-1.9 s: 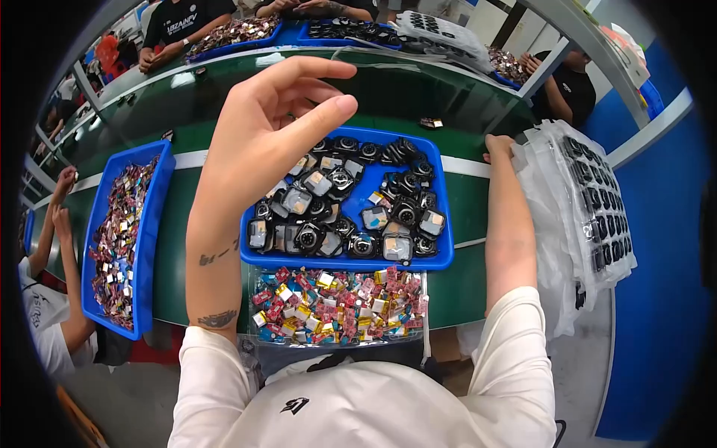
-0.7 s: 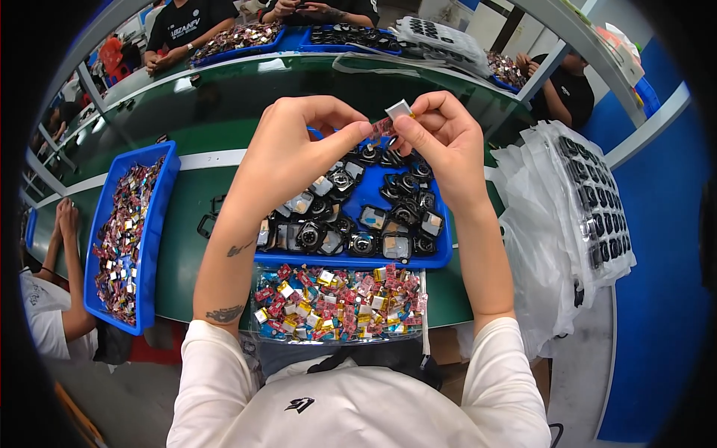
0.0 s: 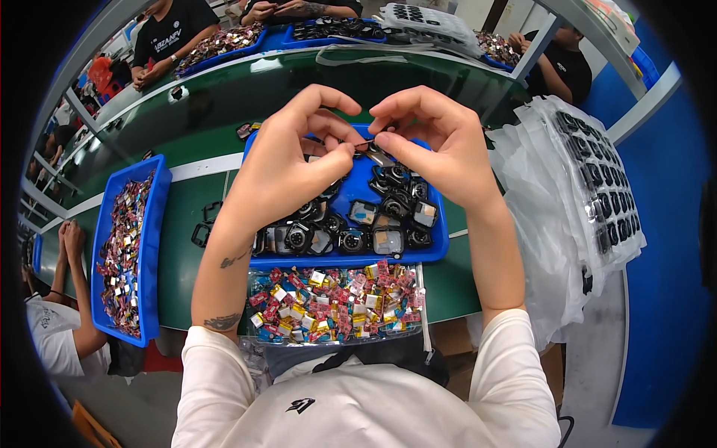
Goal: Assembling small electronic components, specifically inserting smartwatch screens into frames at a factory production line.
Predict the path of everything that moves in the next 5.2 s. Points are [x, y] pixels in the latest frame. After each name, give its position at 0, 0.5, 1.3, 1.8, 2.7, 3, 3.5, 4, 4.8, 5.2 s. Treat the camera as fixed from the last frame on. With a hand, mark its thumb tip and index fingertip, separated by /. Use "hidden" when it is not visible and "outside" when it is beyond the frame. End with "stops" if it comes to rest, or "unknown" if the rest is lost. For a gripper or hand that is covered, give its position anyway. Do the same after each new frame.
red circuit board with battery: [364, 148] [337, 145] [353, 150] [320, 129] [331, 134] [319, 139] [344, 147] [321, 129] stops
black smartwatch case: [363, 212] [363, 212] [363, 212] [362, 213] [377, 126] [370, 130] [376, 146] [357, 124] [362, 130] [362, 131]
left hand: [355, 148]/[354, 119] [360, 140]/[357, 133] [368, 138]/[366, 137] [350, 121]/[351, 122] [353, 130]/[354, 127] [356, 136]/[354, 131] [358, 138]/[357, 135] [339, 115]/[337, 113] [343, 124]/[341, 124] [345, 122]/[345, 123]
right hand: [381, 135]/[377, 113] [392, 115]/[388, 103] [393, 120]/[388, 138] [369, 204]/[371, 196] [380, 126]/[370, 110] [378, 133]/[362, 103] [381, 153]/[354, 110] [369, 133]/[362, 103] stops

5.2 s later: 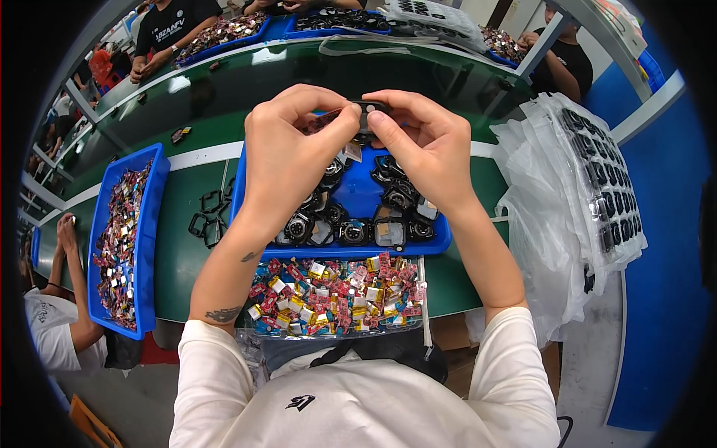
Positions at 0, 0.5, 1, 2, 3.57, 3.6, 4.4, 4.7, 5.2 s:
red circuit board with battery: [329, 118] [357, 120] [373, 116] [380, 111] hidden hidden [430, 126] stops
black smartwatch case: [370, 115] [380, 109] [389, 109] [380, 111] hidden hidden [430, 126] stops
red circuit board with battery: hidden hidden hidden hidden hidden hidden hidden [370, 239] [362, 147]
left hand: [350, 109]/[349, 110] [367, 114]/[367, 102] [363, 126]/[360, 110] [370, 119]/[361, 109] [283, 64]/[295, 52] [275, 68]/[287, 55] [335, 74]/[339, 70] [335, 103]/[332, 101] [351, 142]/[349, 134]
right hand: [374, 119]/[368, 95] [395, 105]/[393, 92] [392, 99]/[385, 88] [392, 112]/[392, 97] [481, 114]/[495, 115] [473, 110]/[489, 108] [368, 278]/[359, 267] [375, 230]/[368, 217] [372, 147]/[374, 131]

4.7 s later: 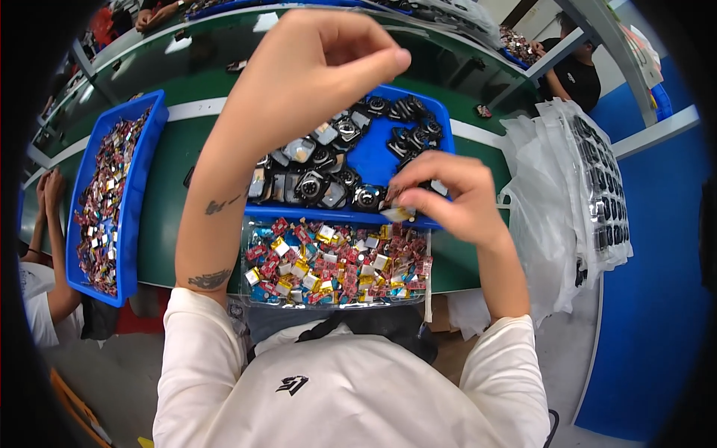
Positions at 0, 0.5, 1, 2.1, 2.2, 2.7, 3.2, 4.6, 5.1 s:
red circuit board with battery: [398, 205] [461, 86] [506, 75] [470, 74] [466, 59] [474, 70] [439, 57] [425, 68] [429, 71]
black smartwatch case: hidden hidden hidden hidden hidden hidden [433, 134] [457, 70] [457, 69]
left hand: [394, 63]/[386, 61] [413, 102]/[406, 94] [430, 101]/[419, 89] [421, 104]/[418, 95] [426, 90]/[421, 85] [426, 96]/[422, 99] [411, 79]/[406, 81] [398, 76]/[393, 79] [407, 80]/[401, 78]
right hand: [403, 197]/[398, 183] [426, 112]/[429, 98] [439, 102]/[436, 89] [448, 87]/[450, 97] [455, 85]/[453, 96] [453, 83]/[449, 97] [432, 160]/[416, 131] [418, 88]/[414, 65] [424, 85]/[421, 68]

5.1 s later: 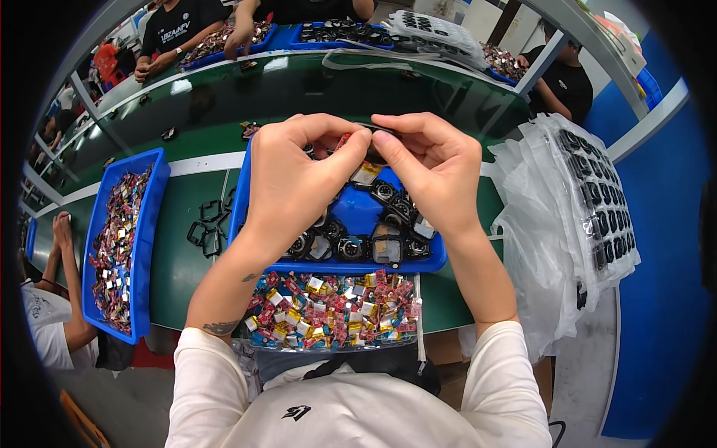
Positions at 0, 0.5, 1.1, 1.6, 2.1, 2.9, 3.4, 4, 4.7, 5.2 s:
red circuit board with battery: [346, 143] [390, 134] [385, 129] [389, 134] [388, 130] [466, 139] [443, 142] [443, 142] [443, 142] hidden
black smartwatch case: [375, 132] [398, 124] [397, 126] [397, 131] [388, 124] [467, 139] [440, 141] [440, 141] [440, 141] hidden
red circuit board with battery: hidden hidden hidden hidden hidden hidden hidden [391, 291] [390, 203] [375, 167]
left hand: [361, 136]/[358, 133] [373, 146]/[368, 145] [367, 143]/[364, 146] [372, 143]/[369, 146] [368, 131]/[364, 131] [316, 87]/[318, 98] [335, 86]/[336, 100] [360, 117]/[356, 131] [371, 222]/[384, 191] [366, 180]/[364, 157]
right hand: [378, 138]/[375, 120] [405, 122]/[414, 112] [409, 124]/[415, 114] [405, 129]/[410, 115] [399, 131]/[409, 122] [472, 134]/[474, 135] [386, 212]/[370, 198] [405, 298]/[407, 285] [388, 214]/[391, 201] [378, 178]/[382, 166]

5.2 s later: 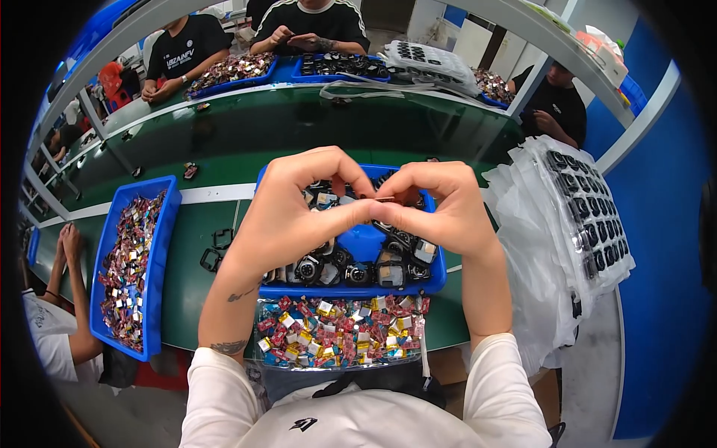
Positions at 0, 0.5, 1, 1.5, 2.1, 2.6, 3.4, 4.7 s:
red circuit board with battery: [379, 200] [395, 172] [380, 188] [374, 188] [367, 191] [371, 199] [345, 166] [342, 183]
black smartwatch case: hidden hidden hidden hidden hidden [396, 186] [399, 150] [378, 178]
left hand: [372, 212]/[369, 192] [371, 185]/[357, 179] [381, 200]/[380, 184] [380, 187]/[380, 185] [369, 173]/[368, 179] [373, 189]/[370, 189] [358, 161]/[357, 161] [356, 172]/[355, 173]
right hand: [382, 210]/[384, 199] [416, 168]/[406, 155] [403, 170]/[404, 162] [403, 183]/[405, 194] [398, 169]/[392, 176] [394, 183]/[391, 174] [387, 166]/[393, 151] [372, 182]/[365, 159]

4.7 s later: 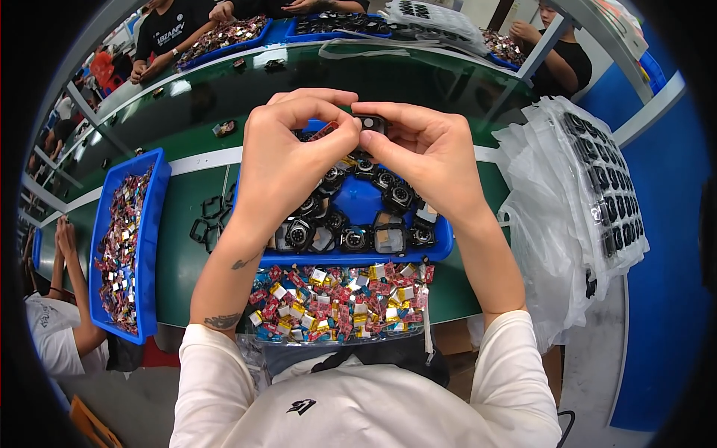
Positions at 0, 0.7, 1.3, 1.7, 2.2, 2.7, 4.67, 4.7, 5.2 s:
red circuit board with battery: [325, 132] [374, 114] [379, 109] [411, 96] [461, 128] [421, 150] hidden hidden hidden
black smartwatch case: [369, 124] [383, 109] [381, 106] [410, 92] [461, 126] [418, 149] hidden hidden hidden
red circuit board with battery: hidden hidden hidden hidden hidden [381, 275] [384, 123] [380, 119] [344, 130]
left hand: [348, 124]/[347, 125] [367, 128]/[360, 122] [372, 113]/[338, 121] [359, 92]/[338, 117] [335, 76]/[335, 87] [312, 90]/[277, 85] [371, 124]/[364, 115] [371, 127]/[363, 119] [377, 133]/[369, 129]
right hand: [366, 134]/[358, 109] [398, 103]/[389, 88] [388, 114]/[386, 98] [421, 86]/[417, 82] [467, 110]/[467, 117] [394, 273]/[391, 261] [403, 114]/[395, 101] [405, 112]/[395, 100] [405, 108]/[393, 104]

